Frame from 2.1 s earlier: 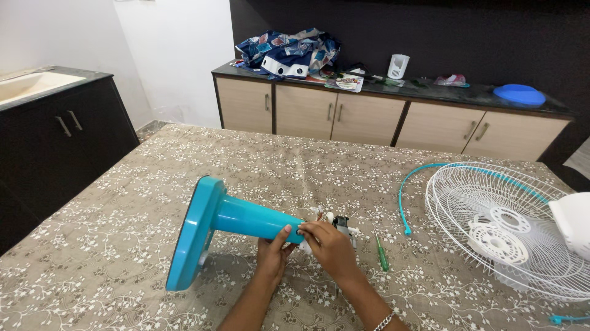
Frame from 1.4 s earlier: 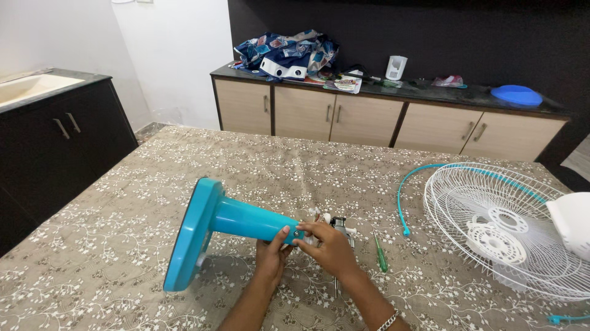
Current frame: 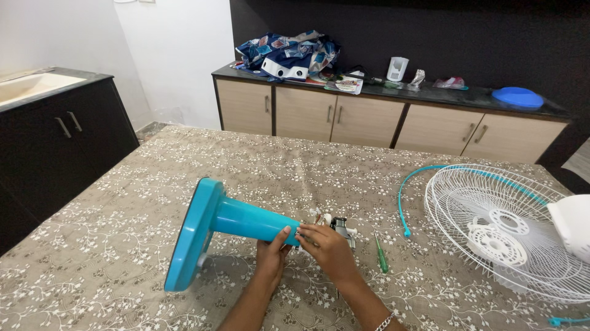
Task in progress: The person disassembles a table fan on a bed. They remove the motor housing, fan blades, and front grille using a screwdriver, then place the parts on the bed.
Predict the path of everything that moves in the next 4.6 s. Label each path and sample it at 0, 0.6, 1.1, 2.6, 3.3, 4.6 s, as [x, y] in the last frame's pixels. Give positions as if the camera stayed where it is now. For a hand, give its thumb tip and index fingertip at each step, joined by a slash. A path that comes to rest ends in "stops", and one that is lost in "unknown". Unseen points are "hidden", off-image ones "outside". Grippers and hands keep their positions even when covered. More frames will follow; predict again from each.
left hand: [286, 230]/[279, 224] [285, 230]/[280, 223] [285, 230]/[281, 224] [295, 235]/[291, 228] stops

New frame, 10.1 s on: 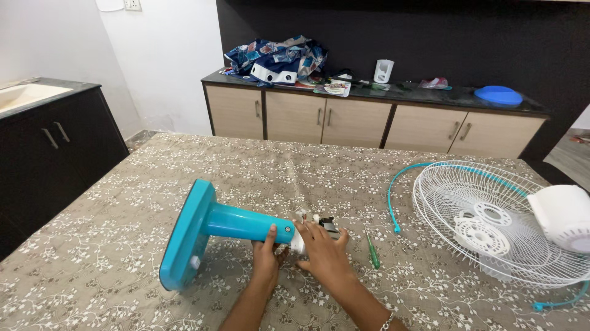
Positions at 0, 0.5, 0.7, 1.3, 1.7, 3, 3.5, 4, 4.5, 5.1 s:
teal fan stand with motor: [226, 222] [231, 221] [231, 220] [246, 256] [256, 250] [225, 229] [231, 236] stops
green screwdriver: [373, 253] [373, 253] [373, 253] [373, 253] [373, 253] [373, 253] [373, 253] [373, 253] [381, 224] [288, 246]
white wing bolt: hidden hidden hidden hidden [309, 238] [279, 227] [286, 234] stops
left hand: [272, 226]/[265, 225] [278, 231]/[272, 221] [281, 231]/[272, 223] [294, 249]/[290, 227] [294, 256]/[288, 239] [267, 222]/[266, 222] [275, 229]/[276, 227] [275, 229]/[277, 228] stops
right hand: [298, 266]/[298, 221] [304, 243]/[295, 218] [300, 251]/[297, 221] [322, 260]/[304, 233] [327, 246]/[327, 203] [315, 242]/[337, 205] [318, 253]/[346, 220] [357, 224]/[374, 219] [373, 224]/[378, 224] [282, 251]/[293, 249]

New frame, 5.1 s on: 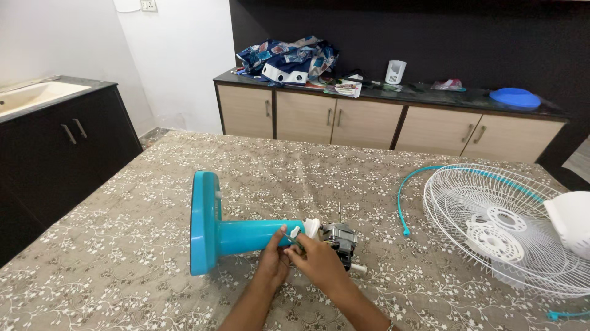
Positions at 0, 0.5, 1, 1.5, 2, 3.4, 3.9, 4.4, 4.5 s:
teal fan stand with motor: [238, 235] [240, 232] [240, 235] [240, 234] [240, 234] [243, 224] [247, 220] stops
green screwdriver: [297, 246] [298, 230] [299, 230] [294, 228] [301, 225] [328, 224] [355, 229] stops
right hand: [290, 251]/[301, 249] [289, 236]/[301, 228] [292, 242]/[300, 225] [295, 249]/[301, 228] [291, 248]/[303, 225] [302, 256]/[330, 220] [322, 259]/[354, 236] [331, 259]/[348, 234] [333, 254]/[346, 230]

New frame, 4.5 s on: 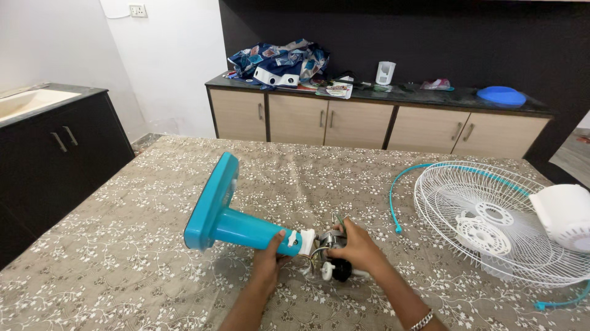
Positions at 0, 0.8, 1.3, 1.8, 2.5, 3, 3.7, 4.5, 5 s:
green screwdriver: [341, 226] [306, 229] [301, 226] [296, 223] [300, 227] [298, 232] [301, 229] [311, 221] [323, 230]
left hand: [281, 233]/[277, 232] [287, 241]/[288, 237] stops
right hand: [326, 254]/[337, 229] [307, 252]/[307, 226] [289, 249]/[299, 237] [287, 235]/[301, 226] [294, 241]/[307, 236] [298, 255]/[301, 232] [295, 257]/[304, 233] [305, 228]/[313, 228] [316, 235]/[318, 225]

